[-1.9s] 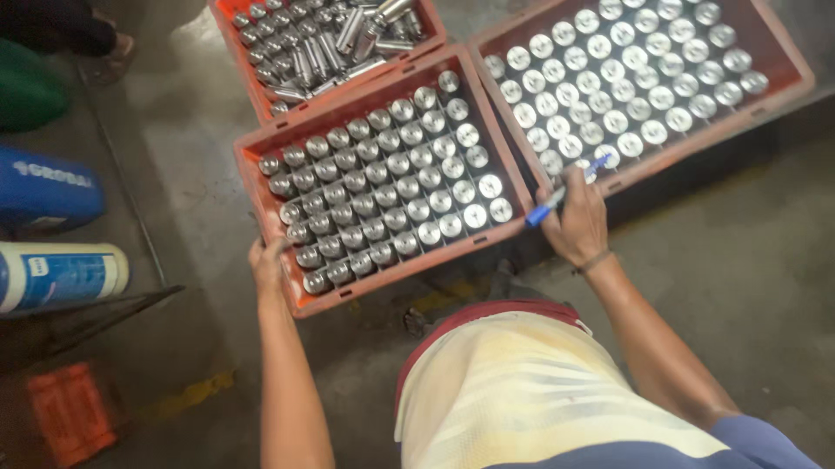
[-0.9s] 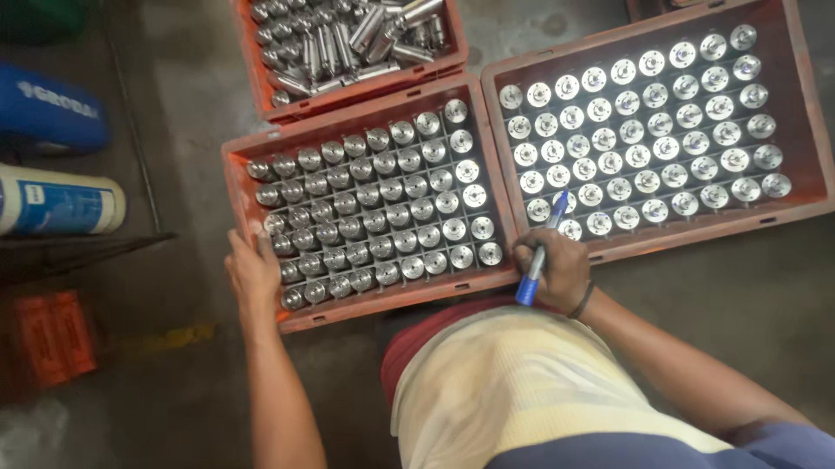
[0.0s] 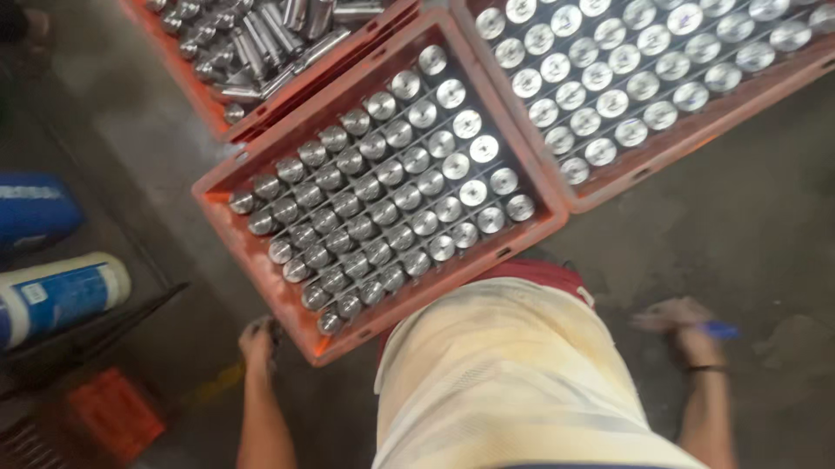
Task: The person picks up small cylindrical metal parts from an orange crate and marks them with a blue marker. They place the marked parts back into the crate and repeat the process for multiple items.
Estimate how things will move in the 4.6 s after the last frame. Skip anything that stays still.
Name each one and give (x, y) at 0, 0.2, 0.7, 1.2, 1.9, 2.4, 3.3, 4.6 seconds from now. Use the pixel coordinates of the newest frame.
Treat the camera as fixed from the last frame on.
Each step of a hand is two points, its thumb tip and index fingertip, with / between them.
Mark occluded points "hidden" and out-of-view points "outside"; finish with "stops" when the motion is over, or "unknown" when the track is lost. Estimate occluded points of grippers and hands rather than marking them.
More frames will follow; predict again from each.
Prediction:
blue marker: (711, 330) (724, 323) (764, 302) (657, 236) (483, 328) (465, 344) (491, 289) (481, 289)
cylindrical metal part: (330, 320) (330, 320) (330, 320) (330, 320) (351, 285) (362, 288) (322, 289) hidden
left hand: (263, 287)/(266, 287) (230, 254)/(231, 258) (261, 298)/(249, 300) (317, 311)/(310, 301) (321, 275)/(350, 255) (357, 275)/(353, 257) (332, 293)/(312, 270) (379, 260)/(353, 251)
right hand: (686, 274)/(685, 276) (712, 260)/(706, 260) (728, 242)/(715, 249) (636, 230)/(637, 213) (444, 316)/(429, 302) (430, 344)/(411, 327) (450, 285)/(434, 272) (450, 287)/(433, 266)

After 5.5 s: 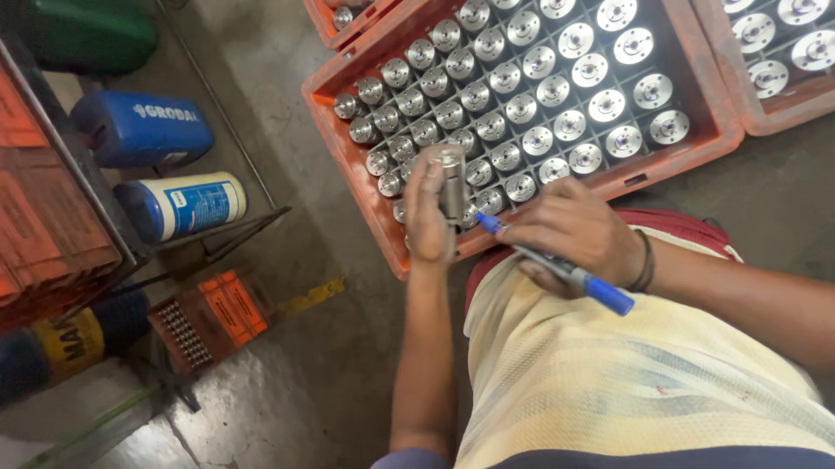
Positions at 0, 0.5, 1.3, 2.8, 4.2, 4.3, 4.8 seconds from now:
blue marker: (556, 264) (565, 254) (620, 215) (629, 211) (630, 204) (642, 201) (585, 251)
cylindrical metal part: (451, 185) (466, 192) (462, 176) hidden (434, 228) stops
cylindrical metal part: hidden hidden hidden (487, 165) (455, 216) stops
cylindrical metal part: (491, 201) (491, 201) (491, 201) hidden hidden hidden (516, 148)
left hand: (429, 166)/(453, 150) (463, 176)/(462, 160) (474, 182)/(448, 162) (495, 173)/(468, 155) (532, 154)/(494, 138) (525, 150)/(492, 138) (484, 116)/(524, 115)
right hand: (524, 252)/(512, 230) (525, 252)/(513, 229) (565, 200)/(562, 181) (588, 198)/(578, 175) (594, 192)/(589, 166) (604, 187)/(597, 163) (554, 240)/(546, 216)

